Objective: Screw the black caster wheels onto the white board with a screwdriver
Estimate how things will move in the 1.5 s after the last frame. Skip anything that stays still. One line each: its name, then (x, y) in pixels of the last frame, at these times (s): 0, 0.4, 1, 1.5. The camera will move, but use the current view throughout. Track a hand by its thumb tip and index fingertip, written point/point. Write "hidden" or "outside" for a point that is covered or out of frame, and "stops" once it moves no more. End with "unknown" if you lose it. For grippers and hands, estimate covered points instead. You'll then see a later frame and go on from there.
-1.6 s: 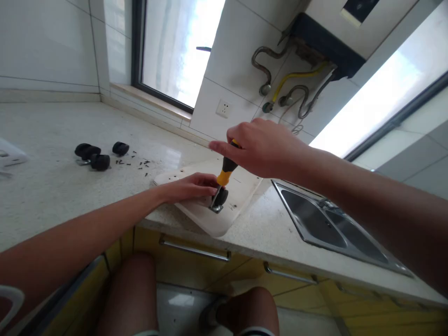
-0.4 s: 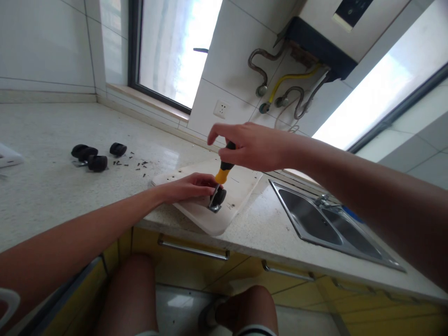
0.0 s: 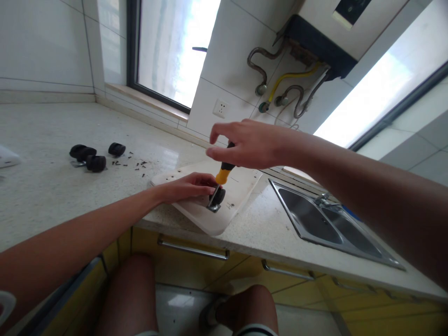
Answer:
yellow and black screwdriver: (223, 173) (222, 173) (220, 173) (214, 170)
right hand: (209, 156)/(211, 146) (205, 145)/(218, 144) (203, 147)/(217, 151) (201, 162)/(191, 140)

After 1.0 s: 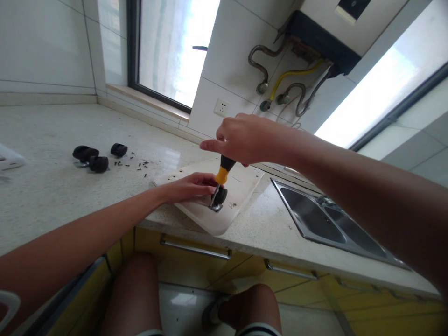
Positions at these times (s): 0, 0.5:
right hand: (205, 147)/(219, 150) (204, 162)/(193, 140)

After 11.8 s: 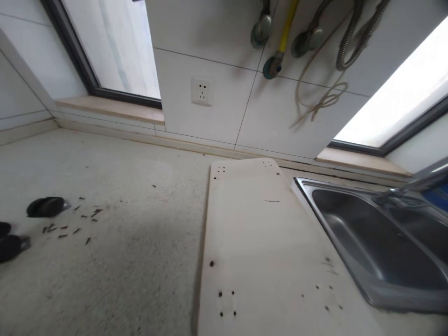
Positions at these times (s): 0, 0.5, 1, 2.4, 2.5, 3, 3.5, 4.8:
yellow and black screwdriver: hidden hidden hidden (272, 228) (271, 231) (271, 228) (263, 221) hidden
white board: (270, 252) (270, 252) (270, 252) (179, 229) (183, 224) (182, 222) (188, 217) hidden
black caster wheel: outside outside outside outside outside outside (101, 294) (115, 278)

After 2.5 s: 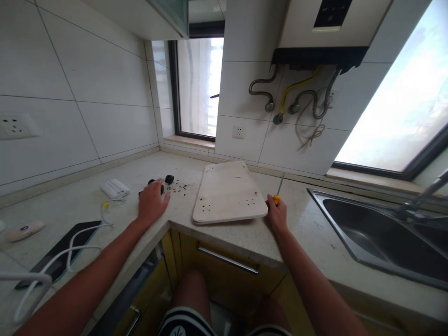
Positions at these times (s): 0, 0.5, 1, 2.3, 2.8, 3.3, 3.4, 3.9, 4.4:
black caster wheel: (149, 196) (171, 192) (203, 202) (204, 202) (204, 202) (206, 202) stops
left hand: (170, 194)/(165, 182) (176, 195)/(172, 184) (206, 207)/(205, 195) (187, 198)/(188, 200) (194, 186)/(196, 185) (207, 206)/(214, 209) (207, 205)/(213, 209) (206, 206)/(213, 210) (207, 210)/(214, 205)

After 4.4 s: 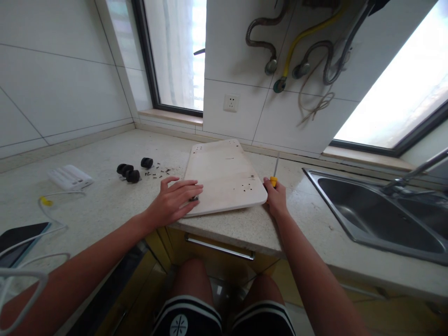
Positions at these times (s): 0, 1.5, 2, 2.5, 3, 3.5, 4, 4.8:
yellow and black screwdriver: (274, 180) (193, 176) (189, 175) (188, 179) (192, 176) (189, 178) (181, 182) (191, 174)
left hand: (194, 200)/(202, 194) (188, 196)/(188, 180) stops
right hand: (263, 177)/(263, 178) (190, 177)/(196, 166) (184, 175)/(193, 164) (184, 178)/(191, 167) (189, 175)/(197, 164) (184, 177)/(192, 166) (178, 183)/(184, 173) (175, 157)/(189, 151)

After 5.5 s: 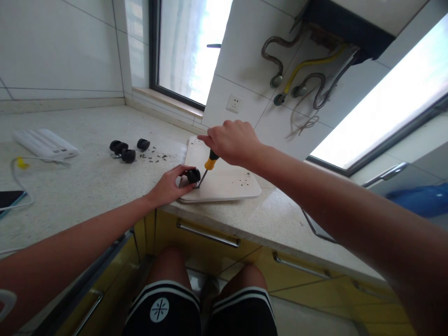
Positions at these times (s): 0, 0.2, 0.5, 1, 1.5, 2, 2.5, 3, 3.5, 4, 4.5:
right hand: (201, 135)/(214, 138) (203, 155)/(207, 145) (202, 154)/(208, 144) (205, 134)/(222, 141) (205, 158)/(211, 147) (202, 136)/(219, 139) (202, 147)/(215, 146) (196, 151)/(210, 143) (192, 149)/(207, 141) (195, 139)/(215, 140) (196, 144)/(209, 142)

